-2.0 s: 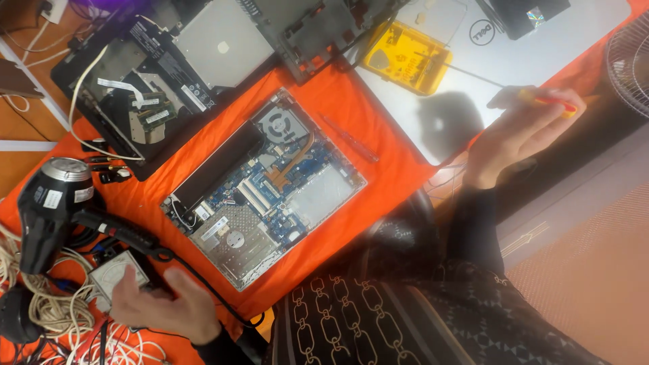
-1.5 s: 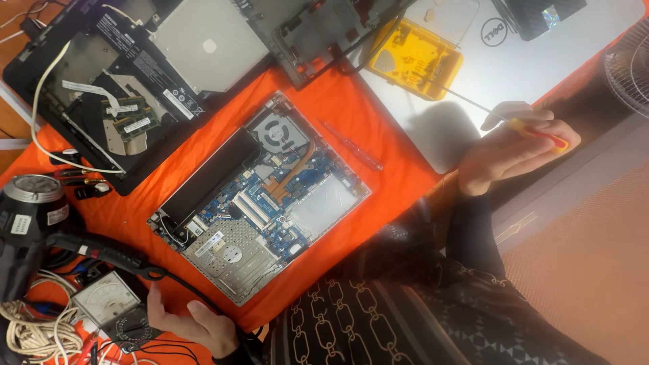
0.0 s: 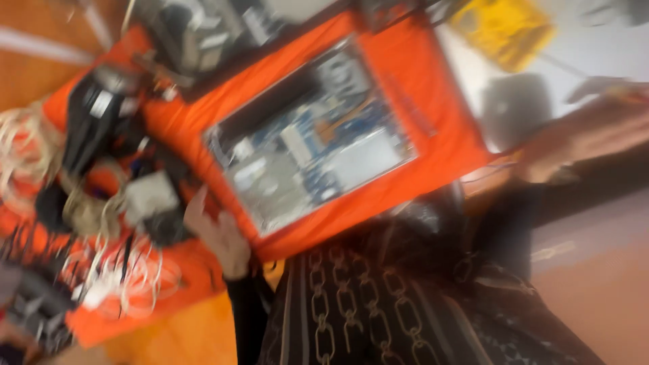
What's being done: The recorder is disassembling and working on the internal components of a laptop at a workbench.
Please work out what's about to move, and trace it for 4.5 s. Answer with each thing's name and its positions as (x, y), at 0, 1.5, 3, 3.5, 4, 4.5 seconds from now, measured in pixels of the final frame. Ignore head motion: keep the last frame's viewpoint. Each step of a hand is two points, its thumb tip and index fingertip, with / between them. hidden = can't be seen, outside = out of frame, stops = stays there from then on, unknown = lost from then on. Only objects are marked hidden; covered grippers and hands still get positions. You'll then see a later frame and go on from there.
yellow-handled screwdriver: (598, 81) (434, 64) (378, 101) (372, 113) stops
left hand: (224, 213)/(202, 195) (346, 202)/(325, 162) (350, 193)/(330, 184) (351, 194)/(333, 186) (351, 194)/(333, 182) (352, 193)/(333, 180)
right hand: (601, 97)/(589, 92) (486, 31)/(471, 24) (395, 90)/(398, 80) (381, 109)/(387, 88) (385, 111)/(390, 90) (383, 117)/(389, 94)

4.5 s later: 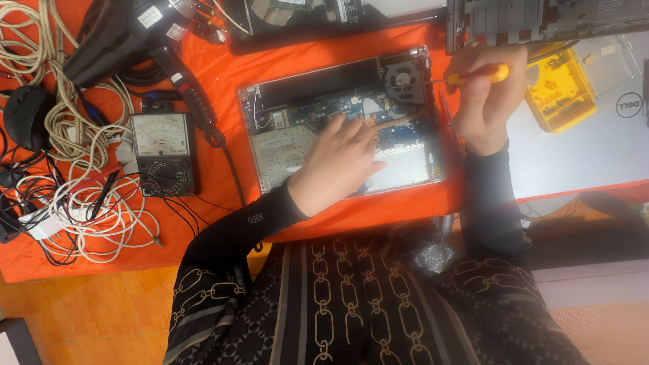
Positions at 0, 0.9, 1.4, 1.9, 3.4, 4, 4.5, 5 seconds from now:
yellow-handled screwdriver: (456, 79) (457, 86) (459, 81) (478, 54) (471, 51) stops
right hand: (474, 81)/(478, 64) (482, 95)/(474, 73) (487, 84)/(476, 68) (528, 35)/(504, 36) (517, 32)/(498, 27) (520, 29)/(496, 28) stops

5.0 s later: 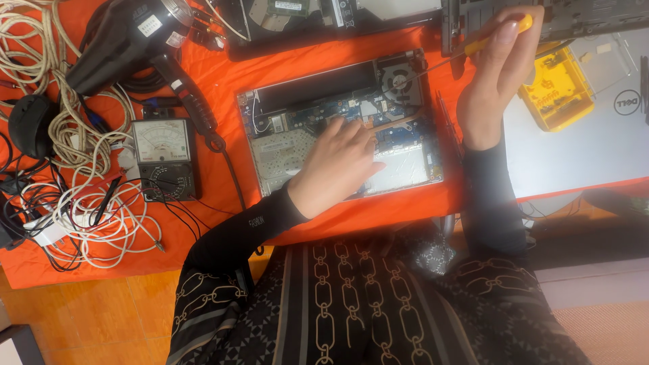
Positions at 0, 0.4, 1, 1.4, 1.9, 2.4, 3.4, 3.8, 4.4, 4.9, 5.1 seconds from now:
yellow-handled screwdriver: (467, 50) (466, 50) (468, 50) (466, 54) (466, 53) (467, 51) (468, 52) (468, 59) (463, 62) stops
right hand: (513, 30)/(489, 30) (510, 30)/(488, 28) (514, 30)/(489, 29) (509, 37)/(489, 37) (510, 36)/(487, 36) (511, 33)/(488, 30) (512, 34)/(487, 32) (514, 43)/(492, 43) (501, 48)/(485, 47) stops

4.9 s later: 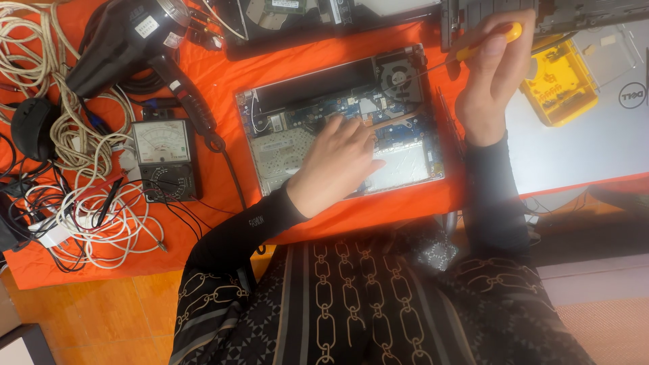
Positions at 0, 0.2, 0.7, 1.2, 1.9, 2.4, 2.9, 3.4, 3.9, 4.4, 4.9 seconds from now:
yellow-handled screwdriver: (459, 56) (459, 56) (458, 66) (415, 46) (403, 62) (423, 37) (423, 40) (435, 36) (431, 28) (426, 36) (421, 37)
left hand: (380, 163)/(361, 144) (380, 162)/(360, 144) (378, 164)/(362, 145) (385, 161)/(368, 137) (384, 158)/(366, 138) (384, 159)/(367, 138) (386, 160)/(372, 135) (386, 160)/(369, 139) (387, 160)/(370, 137) stops
right hand: (497, 42)/(482, 41) (497, 42)/(481, 41) (470, 61)/(470, 50) (411, 45)/(415, 26) (399, 84)/(381, 56) (428, 55)/(402, 22) (430, 58)/(397, 16) (424, 59)/(393, 11) (422, 56)/(395, 4) (415, 58)/(395, 15) (420, 53)/(394, 16)

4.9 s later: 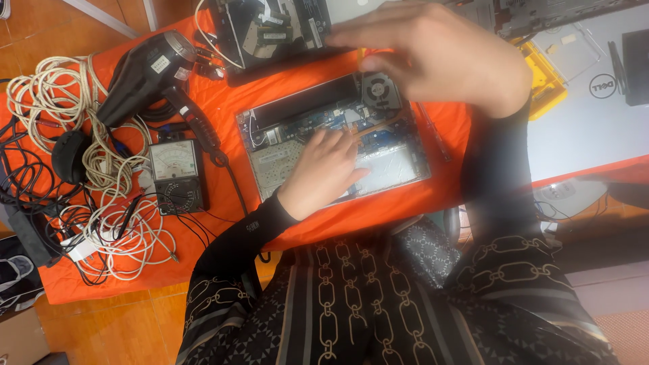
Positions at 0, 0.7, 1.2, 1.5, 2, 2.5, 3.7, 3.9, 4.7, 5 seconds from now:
yellow-handled screwdriver: (362, 55) (364, 51) (365, 48) (356, 55) (345, 62) (328, 70) (316, 81) (311, 83) (471, 134) (510, 146)
left hand: (365, 173)/(351, 145) (353, 158)/(349, 119) (356, 154)/(349, 121) (356, 153)/(346, 124) (353, 155)/(347, 125) (354, 156)/(348, 124) (311, 166)/(307, 109) (315, 169)/(308, 112) (317, 167)/(303, 110) (254, 108)/(236, 82)
right hand: (364, 67)/(337, 41) (360, 60)/(340, 37) (358, 73)/(338, 56) (362, 71)/(349, 59) (391, 48)/(376, 40) (374, 67)/(366, 57) (376, 83)/(375, 73) (377, 86)/(375, 76) (555, 52)/(561, 31) (517, 127)/(532, 129)

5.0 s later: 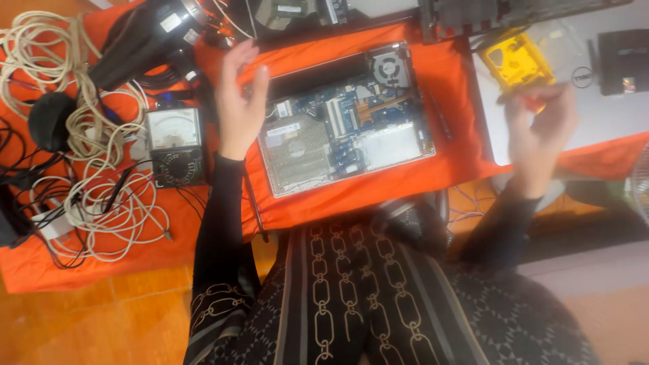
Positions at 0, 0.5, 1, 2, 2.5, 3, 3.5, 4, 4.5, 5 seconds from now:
yellow-handled screwdriver: (527, 101) (477, 111) (468, 110) (444, 109) stops
green RAM module with white label: hidden hidden hidden (301, 5) (300, 6) (319, 106) (341, 105) (346, 101) (345, 124) (340, 129)
left hand: (270, 71)/(252, 43) (255, 69)/(250, 53) (248, 75)/(258, 61) (244, 73)/(245, 57) (245, 76)/(249, 60) (317, 129)/(316, 97) (332, 125)/(328, 95) (331, 137)/(325, 96) (340, 163)/(323, 110) (340, 159)/(324, 114)
right hand: (514, 100)/(527, 101) (477, 121)/(477, 115) (433, 117)/(435, 103) (304, 15)/outside (314, 9)/(307, 9) (335, 129)/(323, 107) (339, 138)/(354, 75) (353, 136)/(360, 81) (361, 148)/(350, 107) (356, 149)/(348, 113)

